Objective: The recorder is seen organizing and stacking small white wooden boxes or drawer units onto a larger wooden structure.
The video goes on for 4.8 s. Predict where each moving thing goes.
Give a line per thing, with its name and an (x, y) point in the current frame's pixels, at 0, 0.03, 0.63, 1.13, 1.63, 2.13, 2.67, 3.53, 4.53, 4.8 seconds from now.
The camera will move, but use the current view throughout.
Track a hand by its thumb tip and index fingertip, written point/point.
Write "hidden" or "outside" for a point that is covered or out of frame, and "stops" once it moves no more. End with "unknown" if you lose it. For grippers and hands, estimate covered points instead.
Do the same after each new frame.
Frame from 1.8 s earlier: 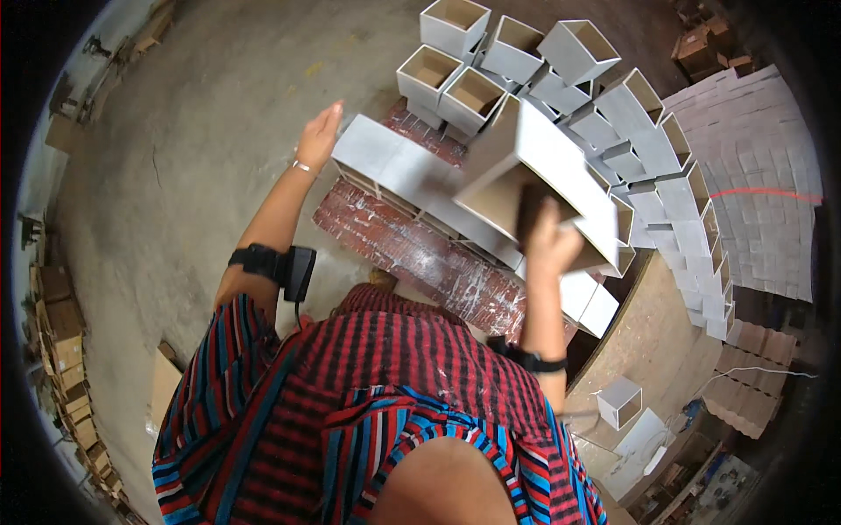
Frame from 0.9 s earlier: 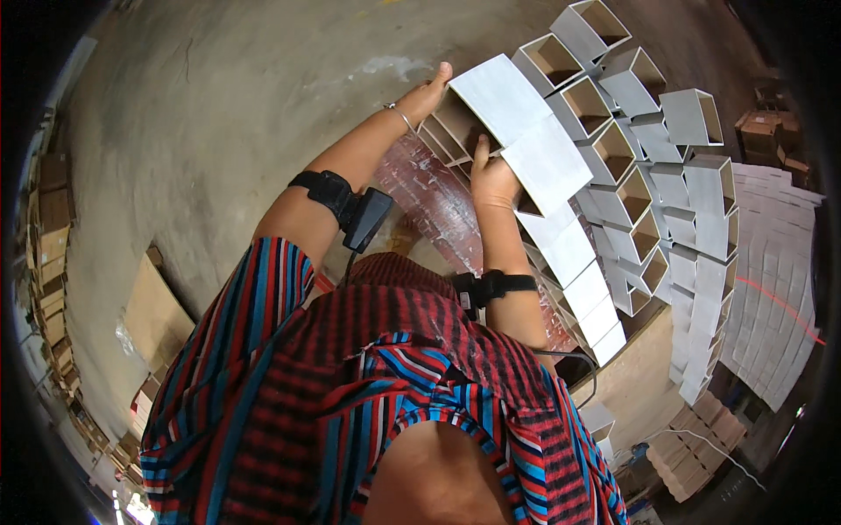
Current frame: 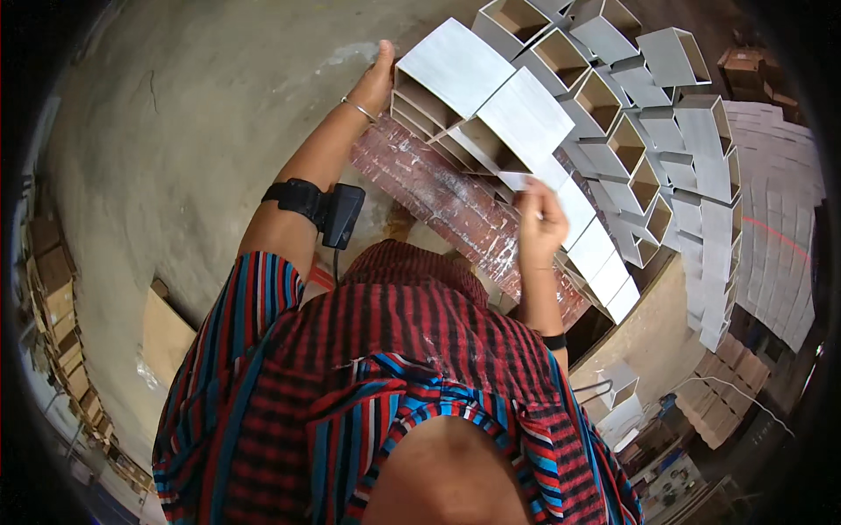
row of five white wooden boxes: (716, 173) (716, 173) (716, 173) (716, 173) (716, 173) (716, 173) (716, 173) (717, 168) (735, 242) (662, 259)
left hand: (389, 43)/(417, 61) (388, 42)/(417, 59) (388, 43)/(412, 54) (394, 38)/(423, 51) (367, 48)/(401, 53) outside (706, 84)/(683, 47) (686, 58)/(677, 46) (712, 156)/(709, 138) (600, 211)/(601, 201)
right hand: (529, 186)/(530, 175) (552, 190)/(549, 180) (522, 168)/(554, 149) (519, 165)/(555, 143) (553, 185)/(572, 159) (735, 225)/(731, 226) (740, 206)/(736, 210) (725, 232)/(723, 234) (729, 295)/(736, 298) (660, 319)/(672, 324)

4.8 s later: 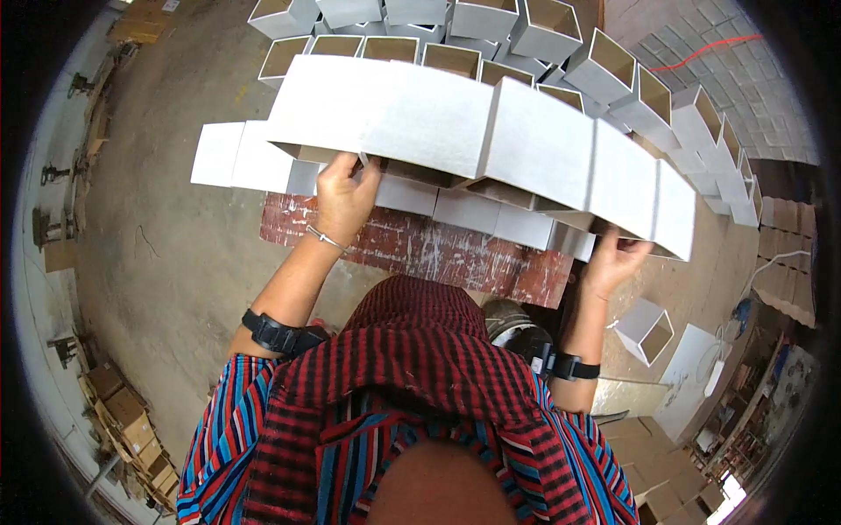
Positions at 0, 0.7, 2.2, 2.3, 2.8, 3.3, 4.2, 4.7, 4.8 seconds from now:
row of five white wooden boxes: (536, 142) (488, 188) (475, 189) (479, 184) (484, 192) (486, 189) (405, 179) stops
left hand: (375, 159)/(371, 148) (376, 188)/(370, 176) (380, 198)/(382, 183) (381, 199)/(380, 187) (375, 191)/(365, 203) (370, 184)/(362, 192) (302, 216)/(295, 205) (330, 186)/(336, 181) (331, 186)/(338, 185)
right hand: (615, 219)/(641, 214) (557, 241)/(575, 233) (574, 227)/(579, 221) (574, 230)/(579, 222) (567, 229)/(571, 229) (562, 233)/(565, 232) (622, 260)/(605, 251) (521, 275)/(510, 274) (520, 277)/(509, 275)

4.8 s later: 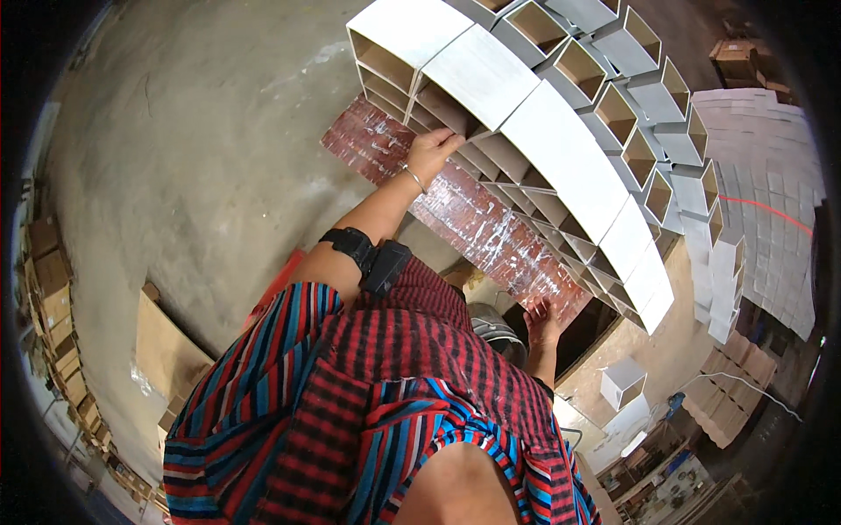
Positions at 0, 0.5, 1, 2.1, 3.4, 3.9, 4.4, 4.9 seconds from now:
row of four white wooden boxes: (728, 291) (728, 291) (728, 291) (728, 291) (737, 294) (772, 308) (703, 248) (626, 227)
left hand: (461, 138)/(458, 139) (463, 135)/(460, 137) (407, 35)/(416, 24) (760, 217)/(759, 186) (740, 270)/(736, 257) (778, 279)/(770, 268) (661, 220)/(656, 212) (558, 227)/(547, 176)
right hand: (555, 302)/(543, 296) (567, 302)/(556, 297) (638, 358)/(628, 351) (735, 320)/(734, 326) (737, 320)/(736, 323) (774, 340)/(774, 341) (689, 305)/(701, 311) (611, 287)/(633, 290)

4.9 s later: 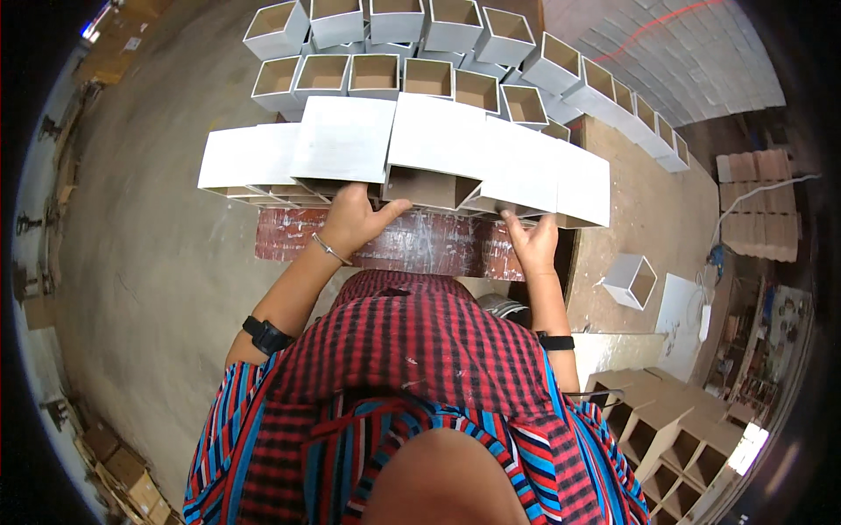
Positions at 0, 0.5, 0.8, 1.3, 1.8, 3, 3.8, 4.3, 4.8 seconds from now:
row of four white wooden boxes: (473, 157) (472, 160) (468, 158) (472, 164) (410, 133) (334, 104) (332, 110) (331, 122) (331, 122)
left hand: (405, 205)/(378, 177) (402, 221)/(379, 171) (406, 211)/(385, 171) (401, 192)/(391, 167) (356, 172)/(348, 152) (277, 143)/(271, 137) (263, 146)/(257, 136) (270, 171)/(269, 142) (486, 141)/(473, 92)
right hand: (508, 211)/(537, 197) (517, 203)/(538, 196) (530, 193)/(535, 193) (535, 203)/(539, 201) (515, 178)/(517, 173) (429, 149)/(436, 143) (407, 159)/(420, 145) (624, 184)/(616, 177) (673, 161)/(672, 160)

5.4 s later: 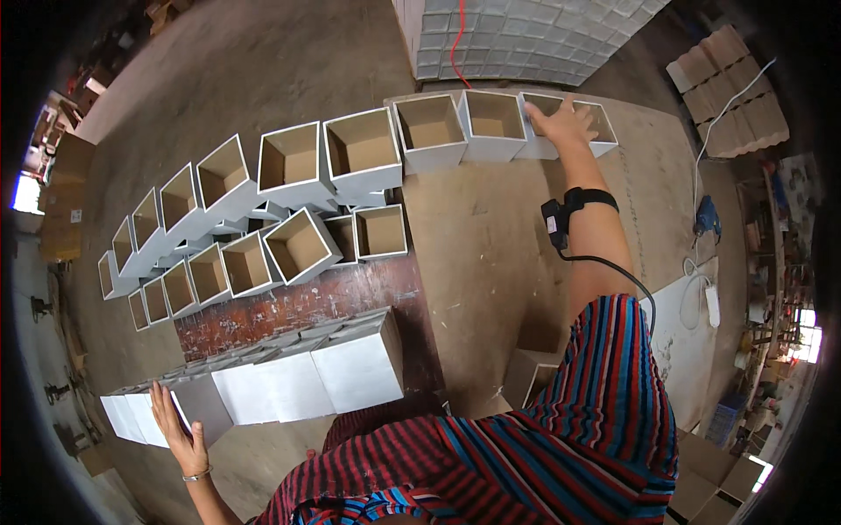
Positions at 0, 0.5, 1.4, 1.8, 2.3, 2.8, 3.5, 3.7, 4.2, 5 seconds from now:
pair of white wooden boxes: (519, 126) (518, 125) (526, 132) (533, 162) (377, 205) (223, 445) (257, 387) (254, 383) (260, 398) (256, 388)
white wooden box: (595, 127) (593, 127) (601, 148) (597, 195) (558, 260) (305, 520) (362, 403) (356, 392) (389, 380) (510, 312)
left hand: (199, 418)/(164, 386) (199, 419)/(163, 387) (200, 417)/(165, 386) (200, 415)/(166, 386) (192, 421)/(156, 389) (172, 463)/(172, 388) (220, 436)/(183, 407) (227, 442)/(192, 406) (269, 447)/(216, 392) (277, 458)/(231, 394)
right hand: (528, 110)/(572, 93) (523, 123)/(560, 100) (535, 140)/(563, 113) (556, 163)/(581, 138) (450, 254)/(546, 147) (255, 456)/(272, 514) (332, 421)/(346, 410) (333, 420)/(344, 404) (403, 408)/(404, 382) (555, 326)/(546, 317)

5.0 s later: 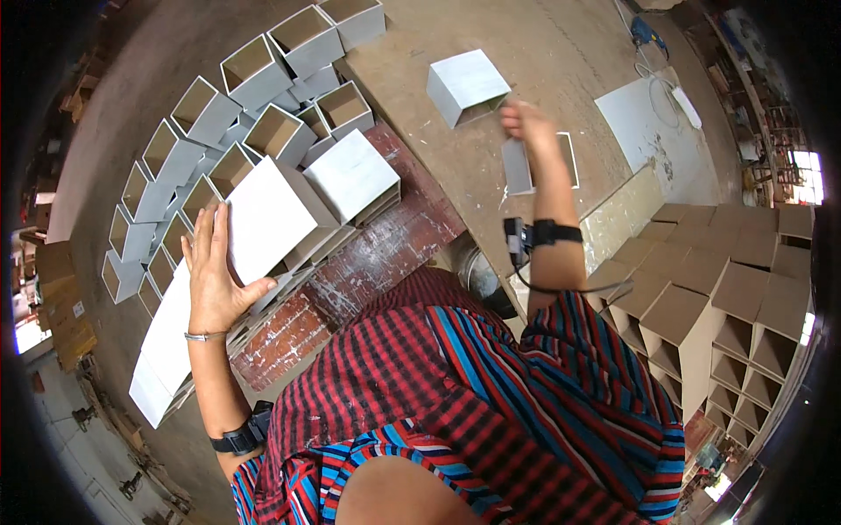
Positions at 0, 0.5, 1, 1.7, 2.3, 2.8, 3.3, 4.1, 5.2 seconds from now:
white wooden box: (536, 164) (545, 166) (482, 163) (353, 153) (354, 151) (360, 158) (349, 151) (367, 139) (406, 137)
left hand: (281, 288)/(224, 206) (278, 277)/(229, 199) (274, 269)/(230, 201) (274, 263)/(230, 200) (275, 272)/(230, 206) (285, 271)/(239, 202) (281, 265)/(231, 201) (286, 256)/(237, 196) (197, 405)/(198, 393)
right hand: (519, 103)/(510, 105) (561, 191)/(556, 179) (521, 178)/(515, 177) (389, 144)/(373, 132) (344, 206)/(336, 190) (340, 225)/(332, 186) (321, 214)/(319, 180) (339, 202)/(340, 178) (406, 207)/(392, 196)

